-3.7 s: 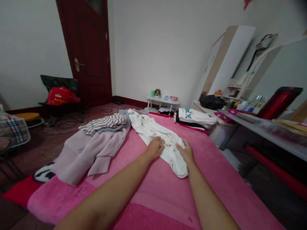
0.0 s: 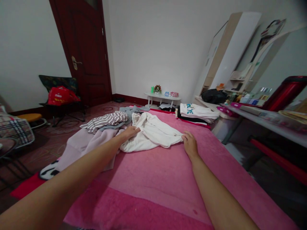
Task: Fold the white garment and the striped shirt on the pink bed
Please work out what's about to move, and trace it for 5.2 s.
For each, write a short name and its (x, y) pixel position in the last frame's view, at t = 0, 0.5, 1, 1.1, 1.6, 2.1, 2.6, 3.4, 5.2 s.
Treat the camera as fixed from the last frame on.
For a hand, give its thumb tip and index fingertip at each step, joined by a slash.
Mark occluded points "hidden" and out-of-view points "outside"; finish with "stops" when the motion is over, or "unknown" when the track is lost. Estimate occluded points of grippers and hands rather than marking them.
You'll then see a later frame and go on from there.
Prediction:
white long-sleeved shirt: (151, 133) (155, 134) (153, 134) (154, 134) (159, 146) (168, 150) (169, 147) (172, 144) (165, 133)
right hand: (183, 136)/(181, 137) (190, 132)/(189, 134) (184, 135)/(185, 138) (184, 136)/(183, 139) (183, 142)/(184, 144) (199, 140)/(196, 137) (143, 177)/(144, 153) (203, 156)/(195, 158) (197, 119)/(200, 114)

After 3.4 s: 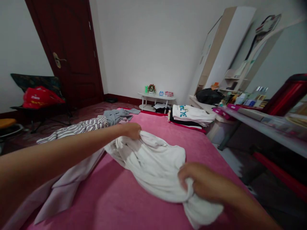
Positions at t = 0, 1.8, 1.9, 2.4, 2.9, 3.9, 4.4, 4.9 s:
white long-sleeved shirt: (156, 166) (151, 145) (149, 145) (149, 147) (146, 147) (145, 143) (148, 154) (149, 163)
left hand: (136, 137)/(136, 135) (126, 110)/(125, 107) (124, 116)/(125, 109) (111, 198)/(135, 166) (114, 172)/(132, 166) (114, 161)/(119, 158) (93, 160)/(98, 167) (126, 201)/(133, 201)
right hand: (196, 183)/(186, 186) (190, 126)/(193, 119) (186, 129)/(190, 122) (182, 171)/(186, 175) (187, 130)/(187, 127) (172, 169)/(165, 167) (226, 177)/(216, 178) (183, 214)/(173, 196)

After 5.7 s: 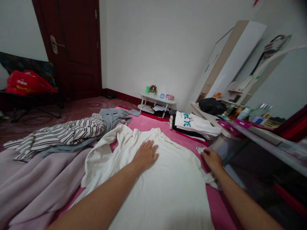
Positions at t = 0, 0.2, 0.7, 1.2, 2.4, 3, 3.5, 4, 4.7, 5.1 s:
white long-sleeved shirt: (158, 179) (159, 177) (157, 172) (153, 171) (158, 178) (160, 188) (161, 185) (161, 180) (155, 176) (157, 166)
left hand: (158, 154)/(158, 146) (158, 154)/(158, 146) (157, 153)/(158, 144) (140, 132)/(137, 129) (164, 150)/(160, 141) (162, 154)/(160, 144) (162, 153)/(159, 143) (162, 153)/(159, 143) (148, 135)/(152, 131) (151, 122)/(154, 121)
right hand: (203, 151)/(202, 150) (182, 145)/(184, 140) (176, 138)/(177, 140) (176, 138)/(177, 140) (176, 141)/(176, 139) (201, 174)/(207, 174) (212, 164)/(206, 160) (185, 148)/(190, 146) (178, 148)/(175, 144) (181, 129)/(179, 127)

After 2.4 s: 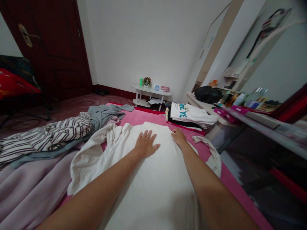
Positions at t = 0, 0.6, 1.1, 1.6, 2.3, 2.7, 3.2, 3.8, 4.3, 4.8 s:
white long-sleeved shirt: (156, 172) (158, 183) (159, 179) (158, 174) (153, 171) (154, 161) (150, 166) (149, 177) (149, 181) (151, 185)
left hand: (159, 144)/(156, 135) (158, 148)/(155, 138) (158, 148)/(155, 138) (158, 147)/(155, 138) (142, 130)/(147, 125) (145, 116)/(148, 115) (142, 119)/(144, 118) (123, 149)/(132, 143) outside/(100, 228) unknown
right hand: (173, 133)/(172, 132) (198, 164)/(204, 164) (209, 154)/(203, 150) (181, 140)/(187, 137) (175, 141)/(171, 137) (177, 121)/(175, 118) (172, 128)/(173, 125) (179, 160)/(178, 149) (204, 225)/(194, 194) outside/(207, 214)

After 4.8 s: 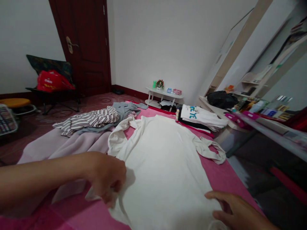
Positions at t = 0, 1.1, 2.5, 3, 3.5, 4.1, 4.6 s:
white long-sleeved shirt: (161, 166) (156, 160) (159, 160) (153, 160) (154, 156) (170, 152) (170, 154)
right hand: (214, 205)/(205, 192) (167, 136)/(168, 131) (196, 133)/(197, 130) (154, 133)/(159, 127) (161, 123)/(162, 124) (179, 125)/(180, 123) unknown

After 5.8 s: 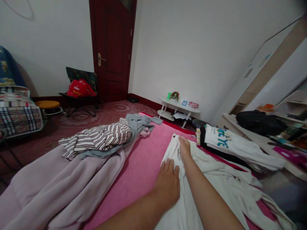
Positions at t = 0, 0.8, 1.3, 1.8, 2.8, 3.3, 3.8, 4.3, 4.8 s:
white long-sleeved shirt: (186, 190) (191, 197) (198, 204) (197, 200) (198, 205) (202, 209) (195, 219) outside outside
right hand: (181, 136)/(177, 139) (171, 144)/(173, 136) (228, 165)/(221, 161) (229, 169)/(232, 171) (251, 164)/(254, 170) outside unknown

